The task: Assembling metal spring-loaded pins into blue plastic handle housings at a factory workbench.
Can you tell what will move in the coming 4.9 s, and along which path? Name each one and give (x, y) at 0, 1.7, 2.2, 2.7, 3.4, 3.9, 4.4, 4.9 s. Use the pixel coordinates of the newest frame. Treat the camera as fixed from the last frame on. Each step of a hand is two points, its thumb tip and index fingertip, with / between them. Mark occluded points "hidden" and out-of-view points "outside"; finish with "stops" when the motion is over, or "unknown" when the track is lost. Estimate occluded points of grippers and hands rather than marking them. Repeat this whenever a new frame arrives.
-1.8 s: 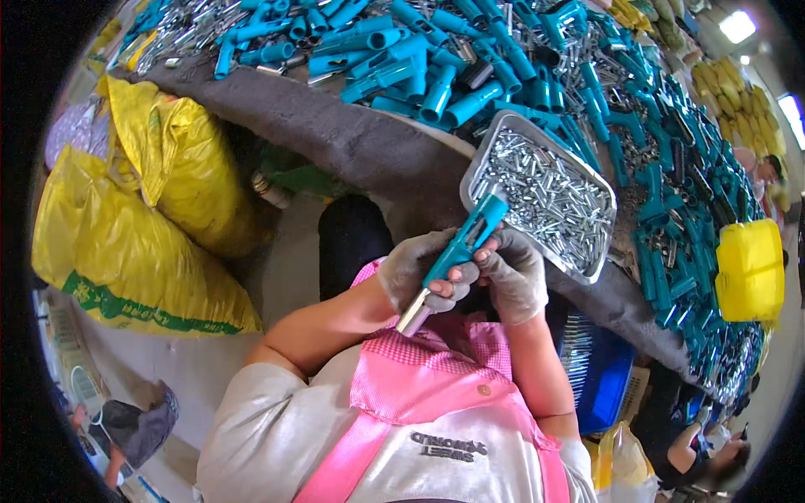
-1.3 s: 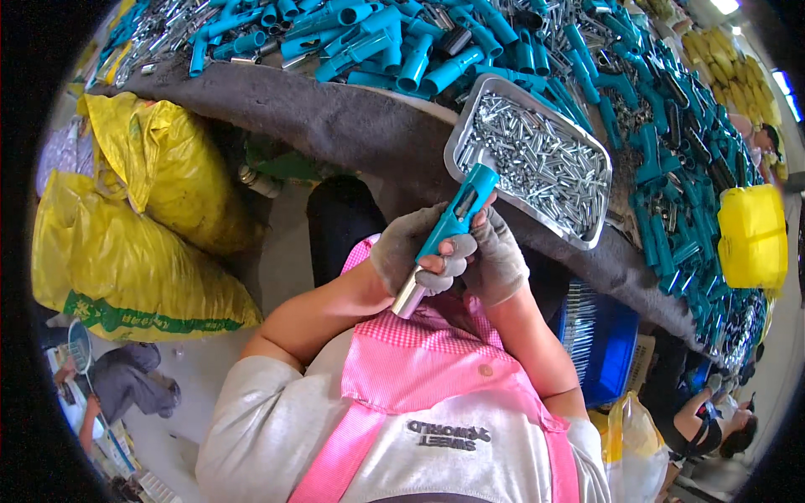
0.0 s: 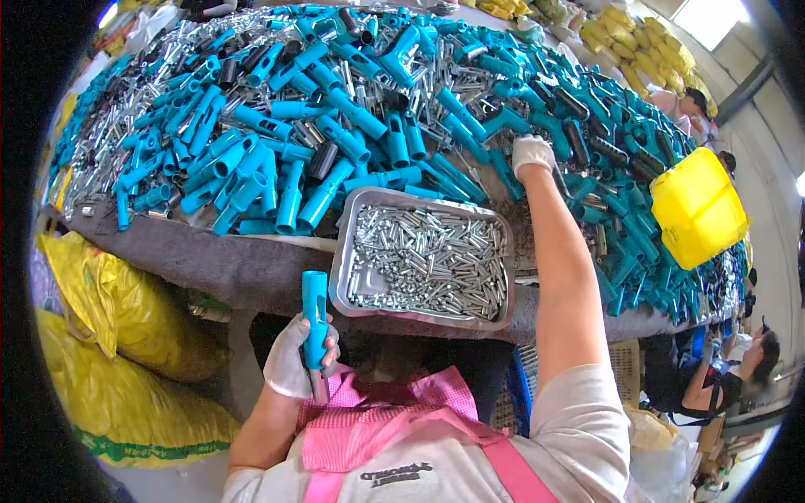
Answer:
teal barrel housing with metal tube: (314, 323) (336, 263) (337, 336) (362, 367) (395, 358) (395, 361) (390, 364) (399, 376)
black grip sleeve: (323, 160) (362, 144) (397, 317) (395, 355) (425, 345) (423, 347) (415, 350) (427, 371)
metal coil spring: hidden hidden hidden hidden hidden hidden (577, 221) (462, 368)
left hand: (301, 317)/(325, 317) (339, 284)/(322, 266) (345, 349)/(330, 326) (377, 375)/(376, 336) (424, 364)/(413, 330) (425, 369)/(414, 333) (424, 369)/(413, 338) (422, 385)/(421, 358)
right hand: (525, 149)/(525, 147) (375, 159)/(361, 129) (413, 331)/(409, 303) (421, 364)/(412, 324) (559, 271)/(560, 261) (563, 253)/(561, 248) (580, 226)/(574, 220) (474, 366)/(468, 359)

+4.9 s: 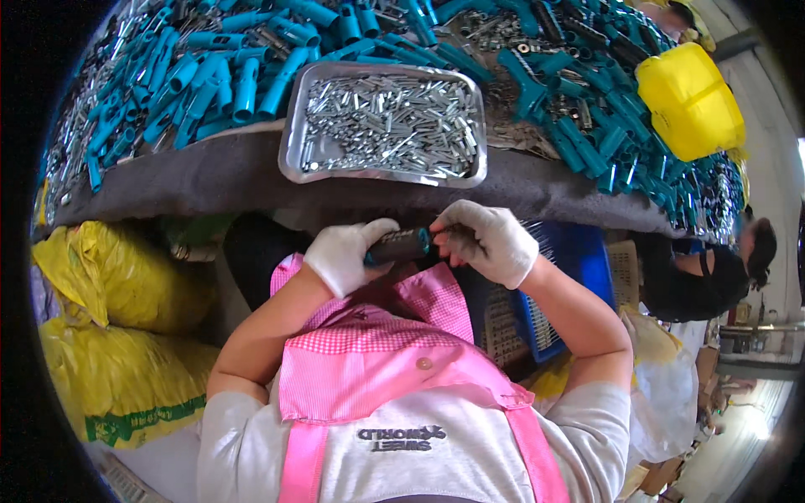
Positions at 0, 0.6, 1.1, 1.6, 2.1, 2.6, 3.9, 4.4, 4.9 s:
teal barrel housing with metal tube: (370, 257) (379, 247) (368, 283) (359, 313) (352, 338) (355, 330) hidden (343, 274) (305, 135)
black grip sleeve: (399, 246) (403, 226) (365, 224) (333, 282) (379, 335) (381, 329) (387, 289) (377, 268) (366, 184)
metal coil spring: (434, 235) (432, 192) (376, 194) (367, 254) hidden hidden hidden hidden hidden
teal pistol-grip handle: (527, 87) (527, 87) (446, 198) (454, 280) (446, 326) (429, 319) (471, 263) (452, 261) (414, 226)
left hand: (395, 265)/(393, 235) (416, 253)/(416, 222) (390, 246)/(388, 210) (357, 300)/(356, 269) (371, 357)/(383, 328) (372, 355)/(384, 338) (376, 306)/(382, 271) (359, 278)/(367, 247) (291, 133)/(320, 95)
right hand: (448, 232)/(440, 223) (532, 70)/(546, 51) (459, 199)/(486, 156) (460, 323)/(467, 288) (458, 341)/(447, 315) (440, 310)/(424, 308) (506, 191)/(483, 133) (439, 293)/(428, 250) (421, 261)/(423, 191)

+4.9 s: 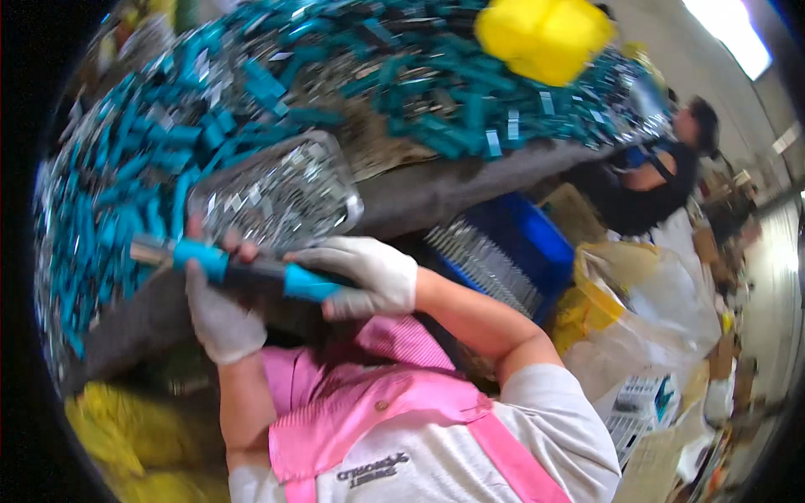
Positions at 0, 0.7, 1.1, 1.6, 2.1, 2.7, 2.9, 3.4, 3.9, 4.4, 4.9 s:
teal barrel housing with metal tube: (196, 258) (284, 308) (316, 310) (298, 340) (291, 342) (296, 348) (292, 342) (293, 347) (307, 358) (313, 356) (299, 357)
black grip sleeve: (255, 273) (297, 343) hidden hidden hidden hidden hidden hidden hidden hidden hidden
teal pistol-grip handle: (314, 285) (312, 367) (277, 370) (240, 372) (219, 380) (205, 379) (200, 380) (206, 389) (228, 399) (225, 401) (212, 403)
stepped metal nozzle: hidden hidden (340, 253) (336, 299) (343, 291) (343, 314) (344, 300) (335, 309) (341, 330) hidden hidden
left hand: (187, 261)/(200, 219) (264, 294)/(281, 272) (316, 318)/(327, 301) (314, 346)/(314, 319) (301, 342)/(295, 318) (310, 351)/(302, 330) (303, 345)/(293, 320) (303, 353)/(291, 326) (319, 362)/(318, 340) (320, 362)/(318, 343) (309, 360)/(307, 343)
right hand: (325, 312)/(298, 256) (402, 112)/(393, 105) (362, 248)/(342, 237) (352, 306)/(328, 293) (348, 305)/(351, 285) (337, 325)/(325, 302) (351, 319)/(337, 304) (346, 316)/(321, 300) (349, 333)/(337, 317) (348, 328)/(335, 316) (348, 339)/(332, 320)

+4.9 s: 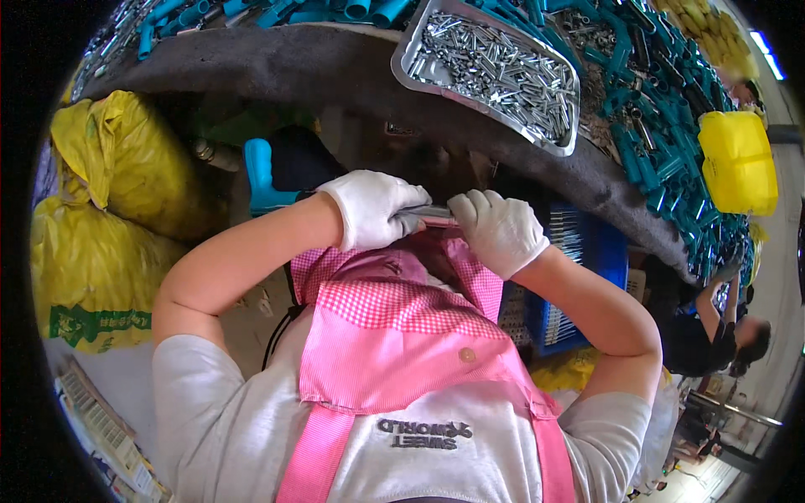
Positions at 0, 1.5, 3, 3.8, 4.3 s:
teal barrel housing with metal tube: (405, 211) (418, 240) (368, 168) (372, 182) hidden
black grip sleeve: hidden (313, 182) hidden (405, 204) (411, 255)
teal pistol-grip handle: (262, 182) (258, 139) (281, 265) (448, 231) (418, 259)
stepped metal nozzle: hidden (452, 257) (427, 128) hidden hidden
left hand: (414, 223)/(423, 206) (398, 242)/(418, 228) (390, 178)/(393, 168) (346, 150)/(350, 150) (405, 245)/(404, 243)
right hand: (459, 235)/(463, 207) (437, 268)/(440, 284) (440, 232)/(436, 177) (435, 252)/(450, 221) (425, 273)/(427, 245)

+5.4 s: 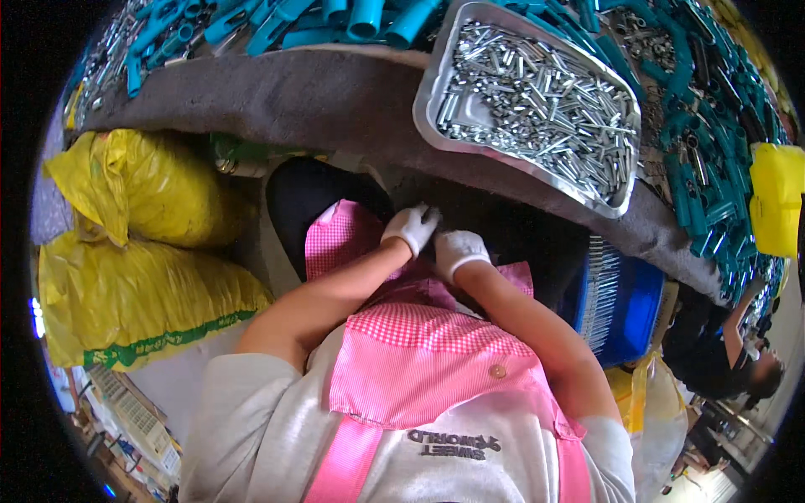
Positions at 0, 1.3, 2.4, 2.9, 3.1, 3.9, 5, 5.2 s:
metal cylinder with narrow stem: hidden hidden hidden hidden hidden hidden (659, 40) (678, 89)
left hand: (440, 217)/(426, 217) (499, 257)/(506, 251) (543, 320)/(538, 301) (482, 226)/(485, 213) (475, 246)/(479, 237) (553, 1)/outside (572, 5)/(564, 1) outside
right hand: (432, 259)/(441, 255) (548, 338)/(562, 324) (345, 372)/(344, 370) (536, 387)/(530, 382) (583, 358)/(573, 353) (629, 86)/(630, 76) (657, 59)/(654, 57) (679, 95)/(676, 85)

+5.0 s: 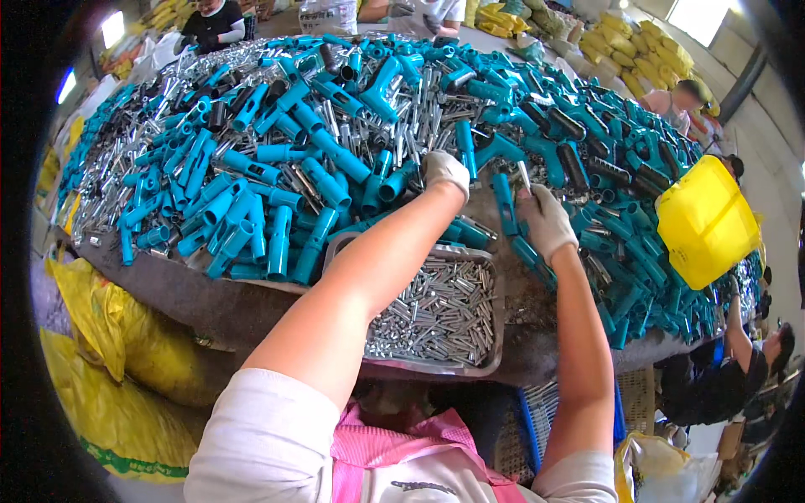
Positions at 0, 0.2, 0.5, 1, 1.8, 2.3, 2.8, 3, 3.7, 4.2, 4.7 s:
metal cylinder with narrow stem: (523, 177) (537, 226) (557, 285) (498, 364) (437, 417) (440, 456) (425, 435) (425, 434) (420, 437) (405, 440) hidden
slotted metal tube: hidden hidden (454, 182) (470, 354) (429, 401) (454, 442) (455, 412) (458, 410) (452, 413) (447, 427) (442, 434)
long thin metal pin: hidden hidden hidden hidden hidden hidden hidden hidden (564, 390) (506, 421) (485, 434)
left hand: (451, 176)/(447, 172) (439, 170)/(432, 161) (444, 177)/(441, 169) (446, 350)/(452, 336) (419, 394)/(431, 385) (456, 431)/(467, 436) (443, 416)/(448, 409) (446, 414)/(448, 408) (437, 416)/(443, 406) (426, 430)/(438, 423) (421, 441)/(439, 430)
right hand: (524, 199)/(524, 196) (539, 232)/(535, 223) (577, 286)/(572, 276) (524, 364)/(527, 351) (465, 441)/(449, 435) (484, 427)/(470, 414) (541, 394)/(547, 392) (528, 391)/(540, 390) (550, 407)/(554, 401) (533, 430)/(532, 419) (492, 441)/(487, 429)

